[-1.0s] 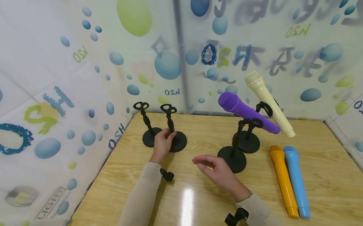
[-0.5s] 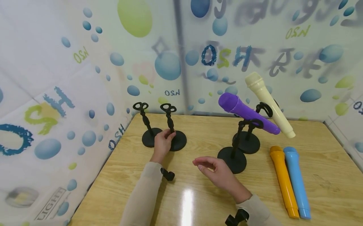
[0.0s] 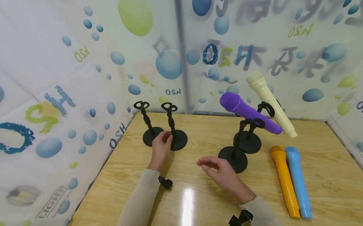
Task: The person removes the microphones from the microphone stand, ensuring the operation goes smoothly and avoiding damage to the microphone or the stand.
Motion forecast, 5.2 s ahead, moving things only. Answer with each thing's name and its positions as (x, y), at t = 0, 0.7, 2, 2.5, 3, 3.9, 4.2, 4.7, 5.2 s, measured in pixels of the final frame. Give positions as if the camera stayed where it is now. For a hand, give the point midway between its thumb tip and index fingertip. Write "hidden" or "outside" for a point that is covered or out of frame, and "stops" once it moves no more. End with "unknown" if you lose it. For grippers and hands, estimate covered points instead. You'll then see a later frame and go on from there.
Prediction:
purple toy microphone: (247, 111) (247, 111) (247, 111) (247, 111) (247, 111) (243, 116) (240, 118) (237, 121) (236, 125)
black microphone stand with round base: (236, 146) (236, 146) (236, 146) (236, 146) (237, 146) (233, 149) (232, 151) (230, 154) (229, 157)
left hand: (170, 134) (193, 144) (222, 150) (229, 150) (235, 152) (233, 153) (232, 156) (230, 160) (228, 163)
right hand: (196, 164) (208, 163) (242, 159) (248, 161) (248, 162) (250, 163) (253, 162) (263, 159) (276, 154)

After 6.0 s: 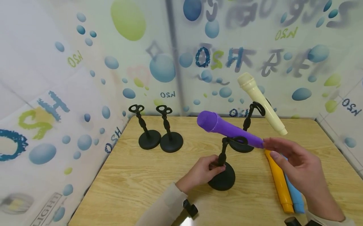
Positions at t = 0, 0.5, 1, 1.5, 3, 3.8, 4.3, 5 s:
purple toy microphone: (228, 129) (229, 131) (229, 133) (231, 135) (231, 136) (229, 135) (225, 134) (220, 132)
left hand: (222, 166) (222, 169) (223, 171) (224, 172) (227, 173) stops
right hand: (269, 146) (267, 144) (256, 141) (245, 140) (223, 136) (220, 136) (215, 134) (210, 132)

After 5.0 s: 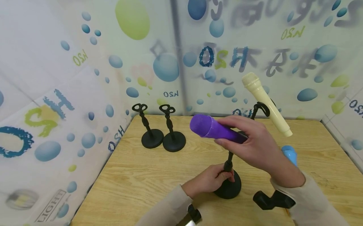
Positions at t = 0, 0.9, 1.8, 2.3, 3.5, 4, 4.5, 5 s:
purple toy microphone: (223, 132) (220, 130) (220, 132) (218, 131) (207, 126) (198, 125) (193, 123) (202, 120)
right hand: (214, 132) (210, 131) (222, 136) (220, 135) (208, 131) (199, 128) (196, 126) (204, 125)

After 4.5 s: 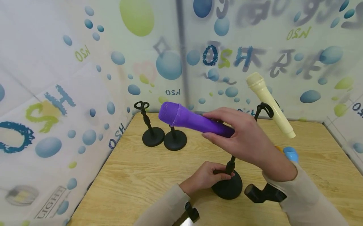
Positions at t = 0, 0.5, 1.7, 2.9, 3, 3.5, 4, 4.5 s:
purple toy microphone: (198, 123) (206, 120) (253, 126) (296, 146) (298, 147) (306, 158) (316, 167) (322, 174)
right hand: (201, 126) (209, 125) (253, 130) (291, 143) (294, 145) (304, 154) (317, 160) (322, 169)

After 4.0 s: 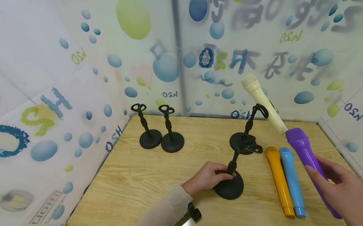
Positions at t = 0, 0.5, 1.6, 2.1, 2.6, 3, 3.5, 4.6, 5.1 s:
purple toy microphone: (311, 166) (316, 172) (317, 181) (314, 183) (312, 183) (309, 183) stops
right hand: (311, 159) (317, 168) (318, 181) (316, 184) (312, 182) (308, 180) (306, 180) (303, 170) (287, 168)

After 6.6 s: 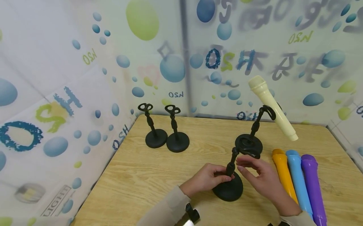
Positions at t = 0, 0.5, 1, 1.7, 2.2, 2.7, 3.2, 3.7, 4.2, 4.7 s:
black microphone stand with round base: (230, 170) (229, 169) (230, 169) (229, 169) (228, 169) (228, 170) (228, 170) (228, 170) (227, 170) (219, 167)
left hand: (230, 178) (229, 177) (228, 178) (228, 178) (227, 178) (228, 178) (227, 178) (228, 178) (227, 178) (220, 175)
right hand: (235, 164) (228, 165) (225, 166) (223, 167) (222, 163) (224, 166) (222, 166) (224, 166) (226, 166) (223, 165)

